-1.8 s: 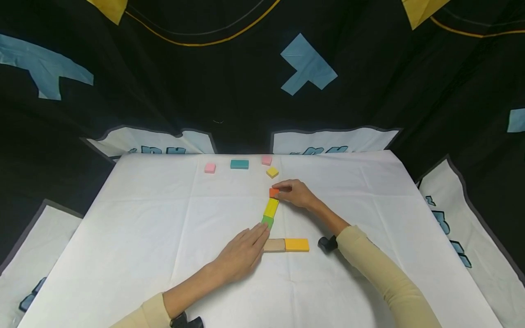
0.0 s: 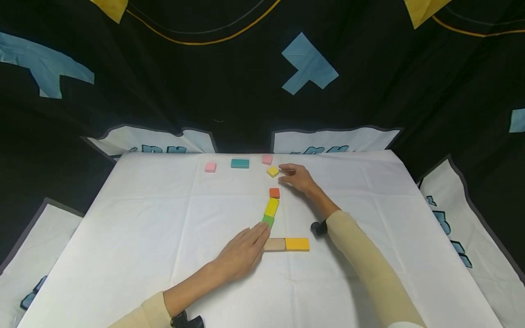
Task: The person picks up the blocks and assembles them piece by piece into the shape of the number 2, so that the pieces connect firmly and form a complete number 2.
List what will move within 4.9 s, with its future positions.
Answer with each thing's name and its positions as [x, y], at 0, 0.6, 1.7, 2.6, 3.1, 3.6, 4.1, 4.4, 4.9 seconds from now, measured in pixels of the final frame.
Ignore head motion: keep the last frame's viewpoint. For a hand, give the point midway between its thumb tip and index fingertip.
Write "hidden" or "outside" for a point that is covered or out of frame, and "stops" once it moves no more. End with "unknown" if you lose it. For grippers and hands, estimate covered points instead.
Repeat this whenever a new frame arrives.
small yellow block: [273, 171] [273, 171] [273, 173] [271, 175] [272, 179] stops

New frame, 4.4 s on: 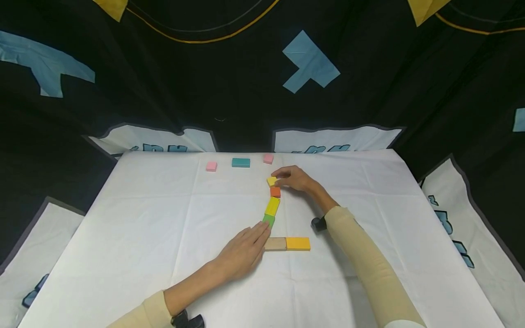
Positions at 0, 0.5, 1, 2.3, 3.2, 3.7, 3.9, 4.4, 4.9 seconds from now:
right hand: [266, 180] [267, 180] [267, 181] [267, 177] [265, 159] [264, 159] [264, 159] [264, 159] [262, 164]

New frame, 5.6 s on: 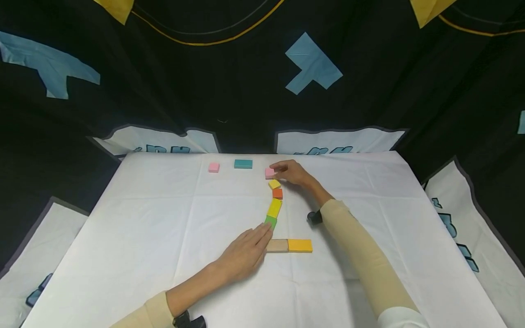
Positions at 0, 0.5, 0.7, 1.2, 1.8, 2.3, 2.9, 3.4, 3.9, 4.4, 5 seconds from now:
right hand: [266, 172] [265, 172] [264, 173] [263, 172] [263, 173] [262, 173] [262, 173] [263, 168] [265, 174] [262, 182] [262, 190]

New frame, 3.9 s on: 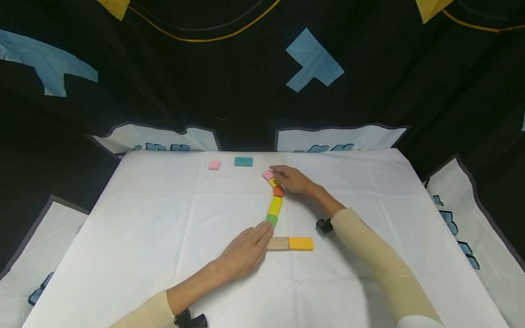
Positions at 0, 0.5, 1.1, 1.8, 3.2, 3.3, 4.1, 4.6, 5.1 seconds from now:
teal rectangular block: [244, 161] [244, 161] [244, 161] [244, 161] [244, 161] [244, 161] [246, 165] [247, 168] [253, 172]
left hand: [264, 238] [265, 238] [264, 239] [264, 239] [234, 164] [232, 162] [237, 162] [238, 166] [244, 171]
right hand: [266, 172] [263, 180] [262, 188] [262, 190] stops

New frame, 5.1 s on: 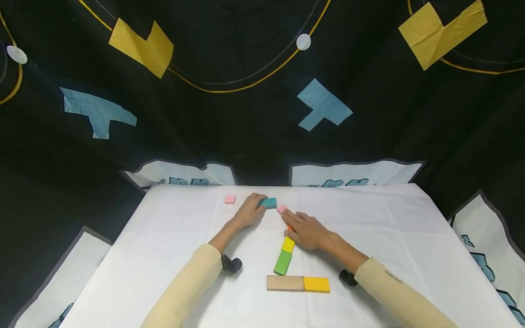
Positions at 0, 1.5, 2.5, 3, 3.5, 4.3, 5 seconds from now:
small pink block: [230, 199] [230, 199] [230, 199] [230, 198] [231, 198] [231, 198] [242, 199]
left hand: [259, 201] [260, 203] [248, 189] [229, 188] [227, 193] [225, 196] [236, 196]

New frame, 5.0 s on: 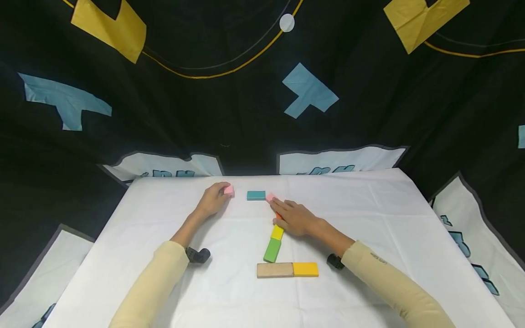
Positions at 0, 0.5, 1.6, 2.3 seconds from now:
small pink block: [229, 190] [236, 192] [242, 195] [241, 194]
left hand: [223, 188] [231, 190] [236, 193] [235, 194]

